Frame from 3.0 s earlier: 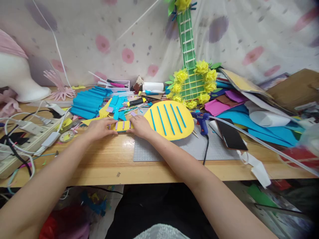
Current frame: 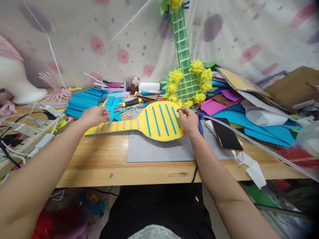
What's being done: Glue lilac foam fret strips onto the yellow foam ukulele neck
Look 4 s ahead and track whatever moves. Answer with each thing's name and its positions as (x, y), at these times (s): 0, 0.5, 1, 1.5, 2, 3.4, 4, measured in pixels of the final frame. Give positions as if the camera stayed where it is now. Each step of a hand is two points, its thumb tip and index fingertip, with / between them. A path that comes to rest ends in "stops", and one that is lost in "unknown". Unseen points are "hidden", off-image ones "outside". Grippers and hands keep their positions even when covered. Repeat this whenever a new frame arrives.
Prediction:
yellow foam ukulele: (143, 123) (144, 122) (135, 119) (132, 118) (113, 118) (114, 107) (115, 109)
left hand: (109, 116)/(108, 117) (132, 132)/(132, 117) (123, 125)/(123, 113) (119, 123)/(120, 111) (99, 121)/(102, 110) (107, 112)/(106, 102) (114, 109)/(109, 99)
right hand: (180, 111)/(177, 111) (184, 114)/(180, 113) (180, 116)/(176, 114) (165, 123)/(172, 111) (166, 123)/(164, 115) (164, 130)/(164, 130) (168, 125)/(166, 126)

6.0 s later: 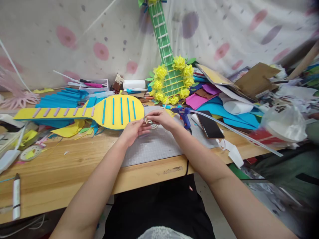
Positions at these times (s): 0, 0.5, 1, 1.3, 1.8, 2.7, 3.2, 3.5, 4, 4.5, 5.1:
short wooden sticks: (147, 122) (146, 125) (148, 123) (144, 122) (139, 123) (143, 125) (144, 124) (146, 128) (147, 128) (145, 122) (142, 127)
left hand: (145, 119)/(148, 122) (149, 129)/(149, 130) (145, 125)/(146, 128) (142, 121)/(143, 123) (139, 121)/(140, 123) (144, 125)/(147, 125) (143, 124)/(146, 124) (147, 128)/(150, 127) (148, 128)/(151, 130) (144, 124)/(146, 124) (147, 130)/(148, 131)
right hand: (147, 118)/(145, 118) (147, 126)/(145, 125) (154, 120)/(153, 120) (168, 108)/(165, 108) unknown

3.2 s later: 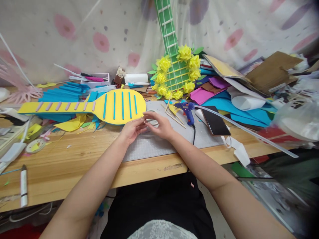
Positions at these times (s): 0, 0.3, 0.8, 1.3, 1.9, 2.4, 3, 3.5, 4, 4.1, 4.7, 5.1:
white-handled scissors: (151, 120) (151, 120) (151, 120) (151, 120) (150, 120) (149, 119) (166, 115) (152, 122) (152, 120) (151, 120) (148, 118) (147, 116)
short wooden sticks: (145, 119) (147, 123) (148, 123) (146, 118) (143, 122) (142, 120) (140, 120) (140, 120) (138, 118) (138, 118) (136, 117) (134, 111)
left hand: (144, 120)/(147, 119) (148, 123)/(151, 123) (149, 123)/(152, 125) (145, 119)/(147, 119) (148, 125)/(149, 127) (144, 121)/(144, 123) (142, 119)/(143, 120) (143, 122)/(144, 121) (140, 119)/(141, 119) (140, 119)/(140, 119) (137, 117)/(138, 117) (136, 112)/(137, 112)
right hand: (148, 123)/(144, 115) (149, 120)/(146, 120) (149, 120)/(147, 121) (154, 117)/(151, 115) (144, 123)/(142, 124) (153, 118)/(150, 116) (172, 122)/(172, 119) (151, 131)/(154, 124) (149, 129)/(156, 127) (148, 128)/(155, 126) (146, 125)/(149, 123) (148, 121)/(150, 120)

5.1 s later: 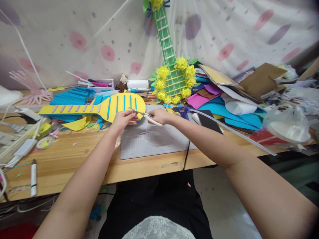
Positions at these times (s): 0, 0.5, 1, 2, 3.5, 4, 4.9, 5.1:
white-handled scissors: (147, 117) (148, 118) (150, 118) (152, 119) stops
short wooden sticks: (135, 113) (137, 115) (138, 112) (139, 113) (143, 116) stops
left hand: (137, 114)/(138, 114) (140, 115)/(140, 118) (142, 113)/(143, 116) (144, 114)/(144, 117) (147, 117)/(147, 120) (149, 114)/(146, 119) stops
right hand: (148, 122)/(149, 121) (150, 125)/(150, 125) (150, 123)/(152, 122) (150, 125)/(153, 126) (155, 124)/(157, 124) (154, 125)/(156, 124) (152, 124)/(154, 121) (152, 124)/(153, 120)

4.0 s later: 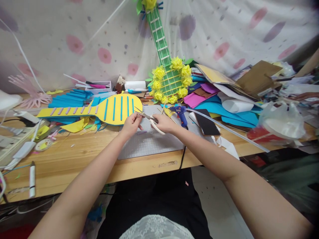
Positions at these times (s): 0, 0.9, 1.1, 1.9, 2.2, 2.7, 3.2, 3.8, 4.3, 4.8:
white-handled scissors: (152, 120) (150, 119) (150, 119) (152, 120) (157, 118) (162, 118) (161, 119) (167, 118) (158, 120) (151, 125)
short wooden sticks: (139, 115) (139, 115) (139, 114) (141, 114) (146, 118) (150, 121) (149, 123) (149, 123) (149, 123) (144, 125)
lilac foam strips: (142, 132) (142, 132) (142, 132) (142, 132) (142, 132) (142, 133) (142, 133) (100, 133) stops
left hand: (144, 115)/(143, 119) (143, 114)/(142, 118) (143, 113)/(143, 118) (145, 113)/(144, 118) (147, 118)/(149, 121) (151, 123)/(152, 120) (140, 133)/(139, 131) (96, 133)/(94, 134) (124, 121)/(124, 117) (143, 122)/(145, 123)
right hand: (151, 125)/(152, 124) (148, 125)/(151, 121) (149, 124)/(150, 121) (151, 123)/(154, 123) (157, 121)/(160, 122) (160, 123)/(164, 123) (161, 124)/(164, 125) (164, 122)/(164, 123) (157, 124)/(159, 124) (152, 128)/(154, 127)

